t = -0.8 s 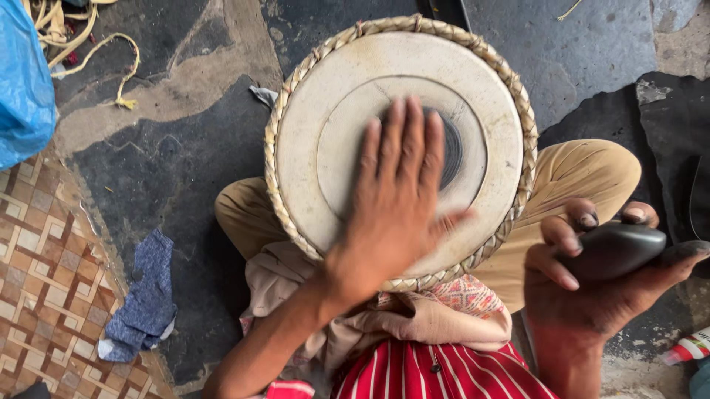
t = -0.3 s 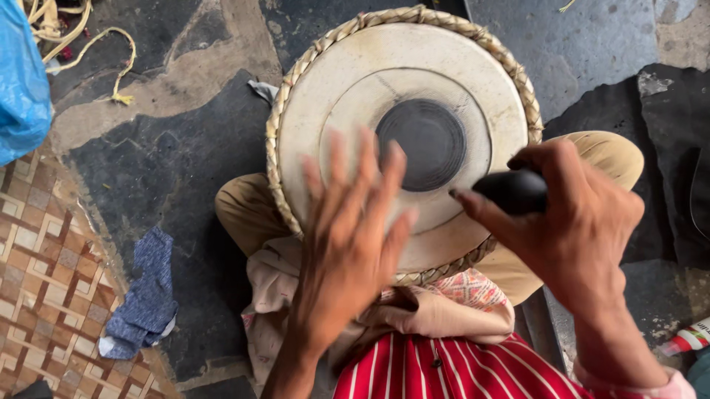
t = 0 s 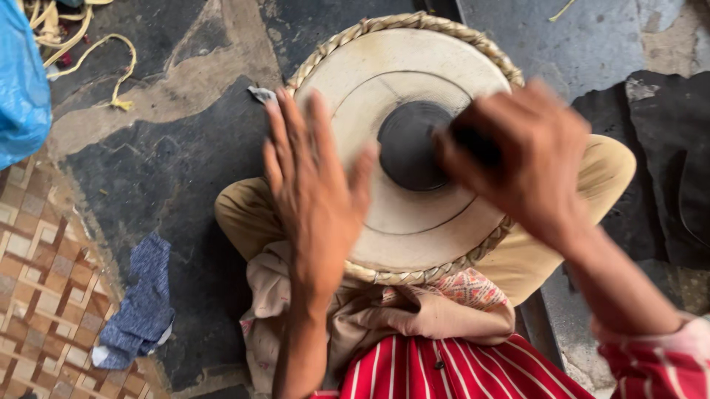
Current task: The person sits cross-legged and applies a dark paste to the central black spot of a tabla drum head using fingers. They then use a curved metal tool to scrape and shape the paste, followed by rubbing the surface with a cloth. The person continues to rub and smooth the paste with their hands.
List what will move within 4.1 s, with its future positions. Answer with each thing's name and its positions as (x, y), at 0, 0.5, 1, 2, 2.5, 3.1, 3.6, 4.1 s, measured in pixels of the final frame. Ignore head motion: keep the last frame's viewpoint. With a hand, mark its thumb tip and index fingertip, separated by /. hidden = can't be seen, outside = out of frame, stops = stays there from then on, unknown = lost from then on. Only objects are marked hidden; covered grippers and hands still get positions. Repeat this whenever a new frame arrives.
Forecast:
smooth black polishing stone: (479, 144) (499, 58) hidden hidden hidden hidden hidden hidden
left hand: (366, 135)/(297, 86) (334, 113)/(279, 87) (348, 101)/(290, 56) (424, 56)/(418, 12) unknown
right hand: (452, 131)/(485, 127) (435, 89)/(471, 83) (411, 172)/(430, 153) (434, 147)/(436, 142) (422, 171)/(426, 146) (414, 198)/(422, 168) (429, 204)/(429, 196) (404, 198)/(413, 184)

